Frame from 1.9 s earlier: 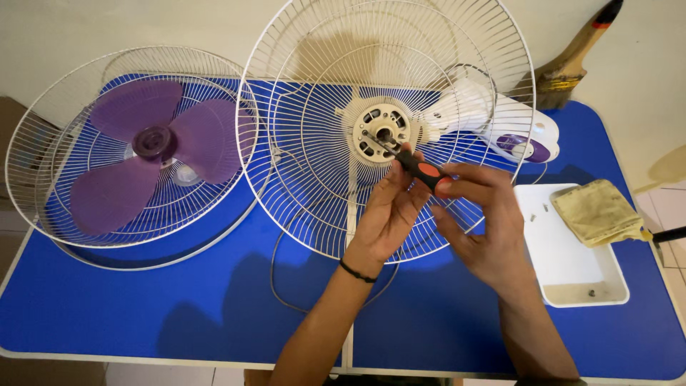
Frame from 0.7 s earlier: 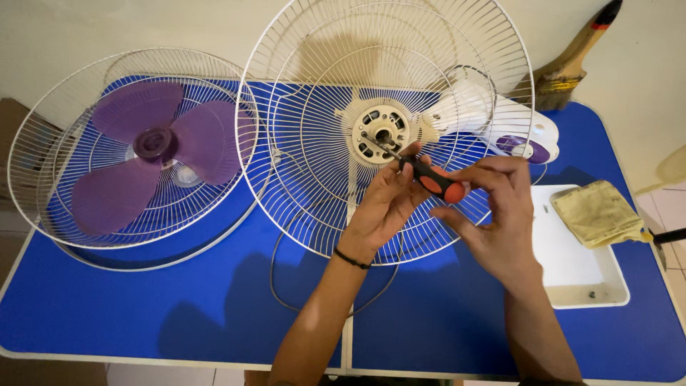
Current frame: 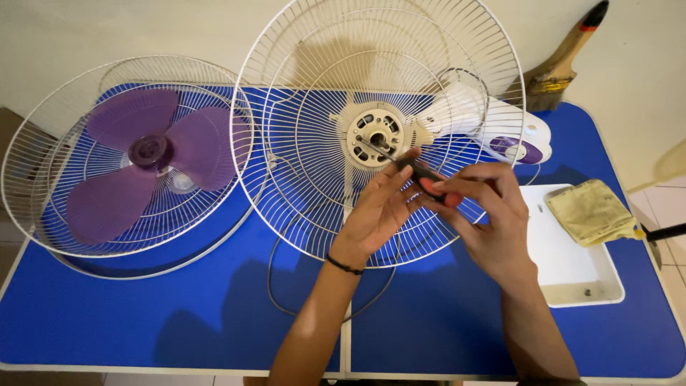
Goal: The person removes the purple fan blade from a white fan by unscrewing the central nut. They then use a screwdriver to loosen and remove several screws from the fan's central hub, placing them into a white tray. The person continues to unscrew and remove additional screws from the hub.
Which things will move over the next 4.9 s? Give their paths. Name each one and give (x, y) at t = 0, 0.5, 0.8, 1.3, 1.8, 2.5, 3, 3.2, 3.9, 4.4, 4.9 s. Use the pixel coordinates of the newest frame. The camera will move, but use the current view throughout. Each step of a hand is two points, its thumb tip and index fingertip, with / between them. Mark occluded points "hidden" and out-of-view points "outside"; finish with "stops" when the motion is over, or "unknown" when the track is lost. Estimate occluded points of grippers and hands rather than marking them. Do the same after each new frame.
red and black screwdriver: (411, 168) (411, 170) (409, 171) (410, 172) (413, 173) (442, 172) (445, 174) (447, 175) (494, 173) (594, 220) (622, 253)
small metal screw: (358, 138) (358, 140) (357, 139) (359, 139) (356, 140) (367, 167) (363, 176) (364, 178) (390, 186) hidden hidden
left hand: (402, 172)/(417, 155) (401, 173)/(411, 152) (397, 168)/(413, 149) (399, 169)/(417, 146) (404, 171)/(421, 149) (361, 192)/(362, 190) (360, 184)/(357, 170) (362, 184)/(361, 175) (383, 184)/(383, 179) (545, 231)/(543, 222) (573, 245)/(566, 239)
right hand: (429, 206)/(442, 181) (434, 203)/(452, 181) (432, 211)/(448, 186) (430, 207)/(445, 190) (436, 209)/(454, 183) (484, 182)/(498, 159) (498, 173)/(507, 160) (500, 172)/(509, 158) (563, 159)/(569, 151) (663, 189)/(653, 182) (678, 229)/(668, 221)

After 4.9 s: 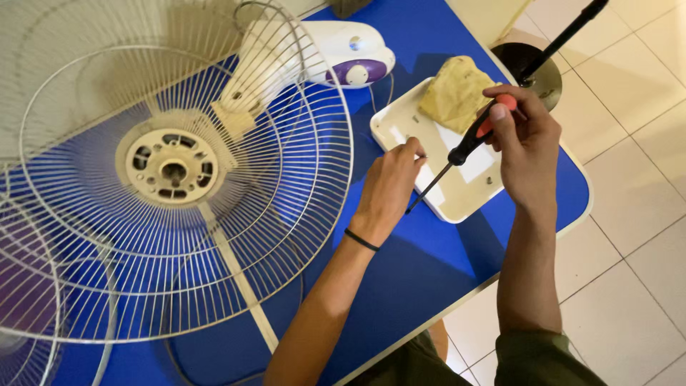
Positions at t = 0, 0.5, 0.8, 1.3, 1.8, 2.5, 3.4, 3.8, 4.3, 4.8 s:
red and black screwdriver: (461, 153) (462, 151) (452, 150) (359, 174) (174, 169) (112, 168) (92, 204) (83, 226) (36, 242) (17, 254)
small metal screw: (188, 143) (188, 143) (188, 143) (188, 143) (188, 143) (188, 143) (188, 143) (188, 143) (161, 128) (160, 129)
left hand: (426, 158)/(417, 154) (433, 165)/(434, 160) (426, 180)/(428, 164) (332, 218)/(331, 196) (58, 216)/(58, 191) (149, 211)/(89, 189) (148, 210)/(96, 187) (150, 206)/(94, 188) (151, 206)/(94, 184) (156, 203)/(99, 183)
right hand: (494, 103)/(487, 95) (500, 105)/(491, 99) (508, 96)/(497, 91) (403, 130)/(412, 106) (208, 152)/(227, 121) (136, 156)/(143, 129) (120, 205)/(110, 179) (105, 231)/(97, 213) (56, 247)/(30, 228) (18, 265)/(22, 234)

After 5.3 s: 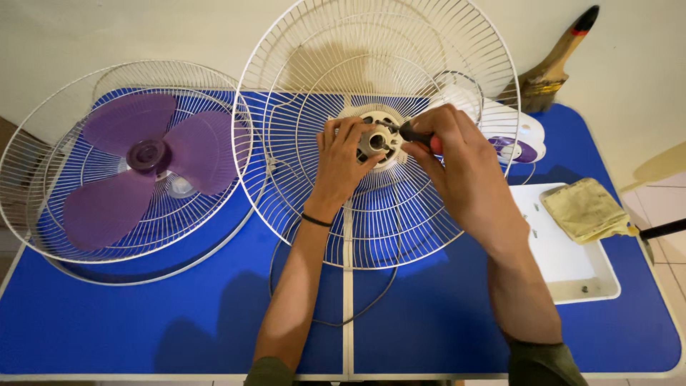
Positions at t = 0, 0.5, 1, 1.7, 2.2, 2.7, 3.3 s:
red and black screwdriver: (411, 131) (409, 137) (410, 131) (401, 143) (410, 142) (408, 140) (406, 138)
left hand: (384, 161)/(372, 130) (410, 152)/(414, 118) (408, 151)/(417, 112) (410, 156)/(404, 125) (413, 155)/(411, 133) (393, 146)/(419, 144) (389, 142)/(418, 135)
right hand: (404, 150)/(419, 129) (406, 160)/(416, 130) (418, 155)/(431, 126) (417, 172)/(426, 139) (420, 172)/(452, 138) (428, 175)/(444, 151) (431, 166)/(440, 147)

